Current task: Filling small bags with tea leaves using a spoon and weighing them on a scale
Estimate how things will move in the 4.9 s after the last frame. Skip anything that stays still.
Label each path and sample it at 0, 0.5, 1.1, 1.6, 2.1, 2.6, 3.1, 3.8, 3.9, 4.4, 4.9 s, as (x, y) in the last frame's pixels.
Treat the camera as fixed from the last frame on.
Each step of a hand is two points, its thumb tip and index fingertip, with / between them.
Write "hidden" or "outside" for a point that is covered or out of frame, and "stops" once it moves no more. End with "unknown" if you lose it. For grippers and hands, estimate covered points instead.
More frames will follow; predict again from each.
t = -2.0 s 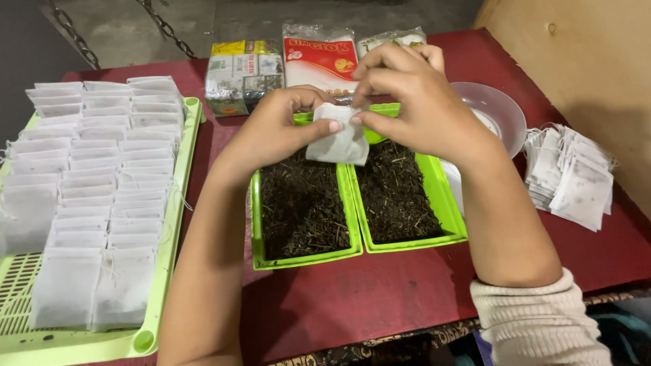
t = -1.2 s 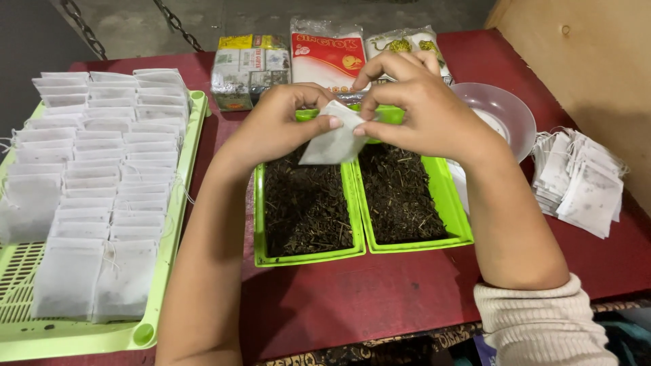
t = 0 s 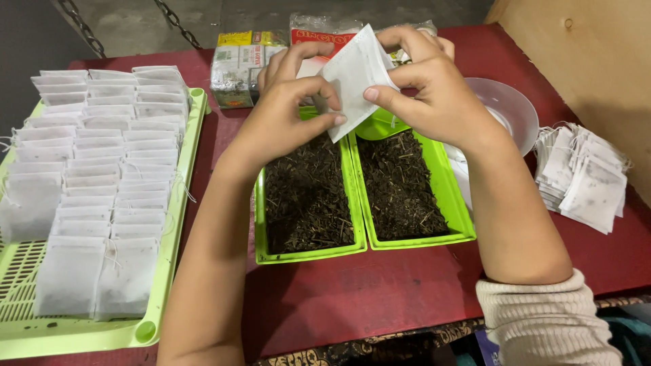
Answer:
white drawstring tea bag: (356, 81) (363, 77) (339, 109) (342, 121) (349, 136) (348, 142) (356, 147) (344, 155) (347, 161) (343, 150) (346, 148)
left hand: (342, 121)/(333, 111) (314, 111)/(306, 109) (349, 127)/(347, 71) (338, 125)/(337, 103) (338, 128)/(351, 102) (334, 138)/(333, 126) (332, 133)/(334, 131) (339, 129)/(340, 135) (340, 134)/(343, 136) (336, 133)/(350, 121) (349, 145)/(346, 130)
right hand: (365, 95)/(382, 109) (375, 90)/(389, 100) (344, 127)/(375, 130) (361, 119)/(368, 116) (356, 135)/(363, 128) (368, 133)/(367, 131) (367, 145)/(377, 137) (372, 151)/(376, 150) (366, 159)/(374, 150) (362, 142)/(363, 140) (360, 143)/(365, 142)

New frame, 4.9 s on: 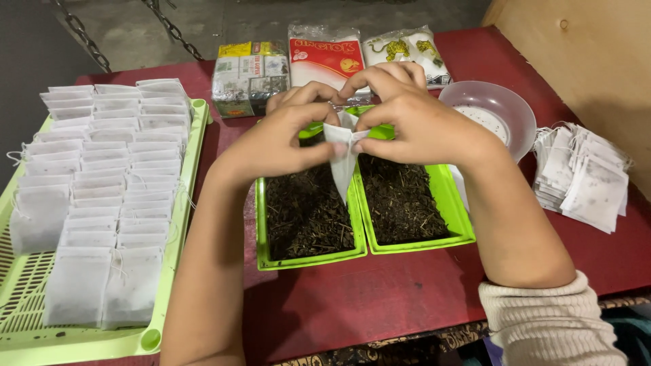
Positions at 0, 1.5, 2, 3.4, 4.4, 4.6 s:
white drawstring tea bag: (343, 155) (344, 139) (331, 149) (344, 142) (315, 117) (313, 119)
left hand: (345, 152)/(342, 137) (336, 139)/(345, 139) (324, 131)/(336, 134) (351, 169)/(367, 99) (326, 136)/(329, 93) (328, 135)/(329, 90)
right hand: (356, 150)/(361, 148) (356, 152)/(364, 146) (355, 142)/(361, 145) (354, 134)/(352, 139) (404, 122)/(401, 113) (410, 135)/(418, 119)

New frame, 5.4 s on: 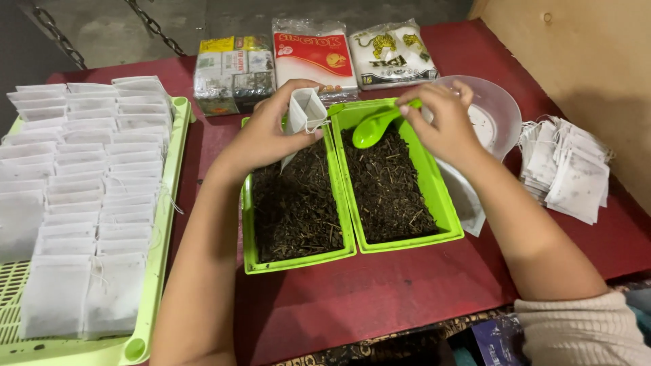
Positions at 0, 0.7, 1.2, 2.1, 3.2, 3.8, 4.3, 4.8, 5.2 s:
white drawstring tea bag: (303, 120) (302, 121) (302, 120) (303, 125) (307, 136) (306, 148) (302, 142) (295, 134) (297, 132)
green plastic spoon: (384, 121) (396, 123) (395, 124) (395, 125) (377, 93) (352, 116) (363, 105) (385, 133) (400, 122)
left hand: (318, 141)/(320, 92) (317, 143)/(320, 91) (314, 141)/(317, 88) (316, 144)/(323, 93) (319, 156)/(324, 104) (321, 163)/(333, 119) (317, 159)/(324, 130) (310, 149)/(315, 116) (311, 150)/(317, 112)
right hand: (403, 110)/(400, 106) (408, 113)/(410, 113) (412, 111)/(409, 107) (411, 107)/(412, 106) (413, 58)/(404, 64) (373, 121)/(375, 110) (402, 109)/(407, 108) (397, 110)/(410, 114) (408, 110)/(418, 104)

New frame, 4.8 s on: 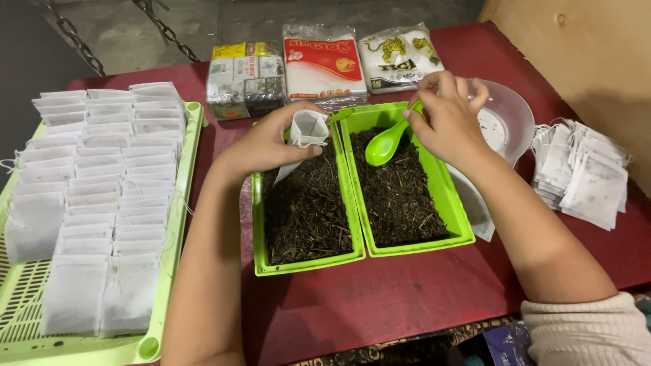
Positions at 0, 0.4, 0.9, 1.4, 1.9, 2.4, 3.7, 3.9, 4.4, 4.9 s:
white drawstring tea bag: (304, 136) (306, 135) (305, 135) (307, 135) (307, 136) (307, 135) (310, 148) (301, 138) stops
green plastic spoon: (394, 135) (408, 125) (413, 136) (399, 157) (395, 162) (396, 175) (349, 121) (402, 120) (408, 168) (405, 128)
left hand: (319, 151)/(324, 119) (320, 152)/(325, 115) (319, 152)/(325, 116) (319, 152)/(326, 118) (318, 158)/(328, 119) (318, 157)/(327, 118) (326, 162)/(336, 108) (317, 155)/(325, 113) (318, 163)/(329, 117) (312, 156)/(325, 109)
right hand: (406, 112)/(419, 116) (416, 112)/(427, 106) (421, 114)/(428, 109) (403, 132)/(407, 129) (401, 138)/(401, 134) (396, 149)/(397, 148) (370, 148)/(373, 131) (446, 106)/(450, 106) (426, 149)/(427, 145) (423, 109)/(429, 105)

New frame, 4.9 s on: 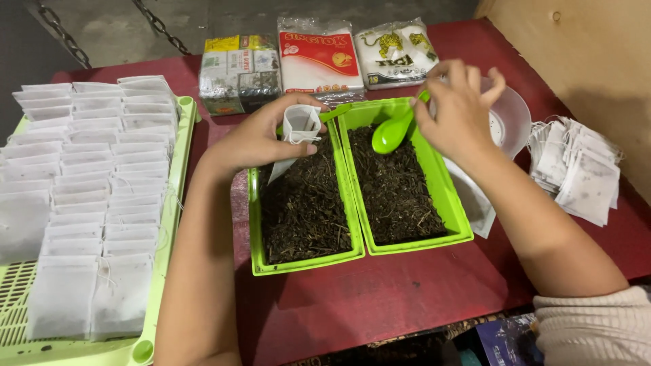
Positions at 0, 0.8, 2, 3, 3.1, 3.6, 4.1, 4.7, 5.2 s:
white drawstring tea bag: (298, 133) (298, 132) (299, 134) (301, 146) (298, 139) (292, 132) (292, 133) (301, 139) (350, 131)
green plastic spoon: (402, 124) (395, 127) (400, 120) (341, 121) (358, 116) (386, 140) (392, 126) (422, 109) (422, 109)
left hand: (310, 152)/(322, 104) (309, 152)/(321, 108) (311, 153)/(324, 107) (320, 156)/(331, 109) (316, 153)/(327, 107) (309, 151)/(320, 105) (311, 155)/(322, 107) (322, 151)/(340, 105) (345, 147)/(356, 122)
right hand: (420, 105)/(426, 101) (411, 110)/(419, 112) (426, 97)/(429, 101) (361, 156)/(365, 131) (390, 146)/(396, 124) (403, 116)/(406, 112) (417, 108)/(428, 113) (393, 118)/(399, 101) (371, 140)/(375, 131)

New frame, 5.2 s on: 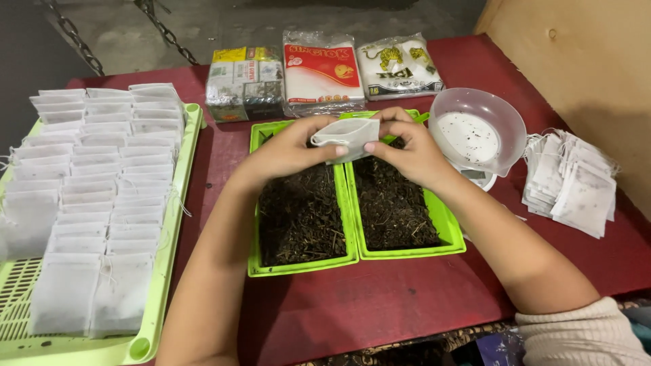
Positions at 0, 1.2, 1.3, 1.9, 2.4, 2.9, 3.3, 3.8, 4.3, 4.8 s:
white drawstring tea bag: (347, 139) (352, 142) (355, 141) (357, 135) (354, 141) (350, 133) (358, 131) (365, 149) (365, 139) (364, 139)
left hand: (341, 154)/(352, 131) (344, 135)/(345, 141) (346, 147)/(348, 138) (350, 161)/(349, 144) (351, 158)/(352, 144) (348, 158)/(350, 144) (348, 154)/(351, 141) (346, 153)/(343, 148) (350, 157)/(345, 153) (347, 160)/(350, 147)

